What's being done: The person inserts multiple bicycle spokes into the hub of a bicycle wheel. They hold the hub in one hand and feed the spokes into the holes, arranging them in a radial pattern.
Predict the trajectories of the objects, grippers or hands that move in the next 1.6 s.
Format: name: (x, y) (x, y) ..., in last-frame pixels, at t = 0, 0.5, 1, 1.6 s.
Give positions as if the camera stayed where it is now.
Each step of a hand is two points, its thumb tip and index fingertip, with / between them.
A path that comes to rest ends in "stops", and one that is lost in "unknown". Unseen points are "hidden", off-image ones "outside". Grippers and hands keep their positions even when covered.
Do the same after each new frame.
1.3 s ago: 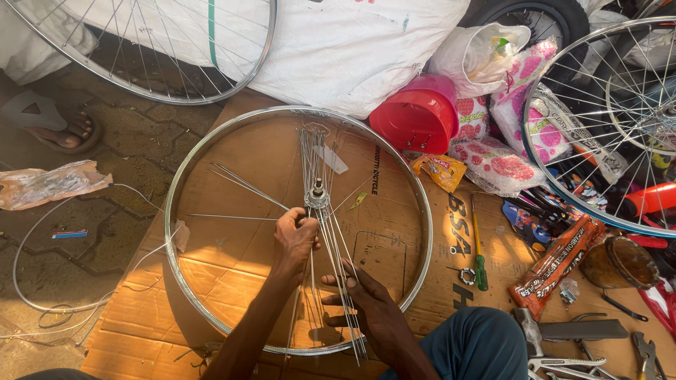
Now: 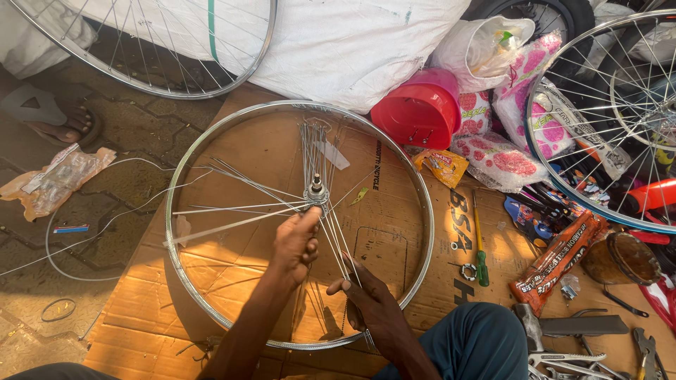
bunch of steel spokes: (344, 264) (355, 271) (361, 248) (368, 254)
left hand: (310, 208)/(309, 221) (322, 208)/(316, 226) (319, 210)/(310, 227) (354, 227)/(355, 221)
right hand: (345, 283)/(344, 254) (354, 280)/(350, 261) (371, 275)/(372, 267) (353, 287)/(352, 271)

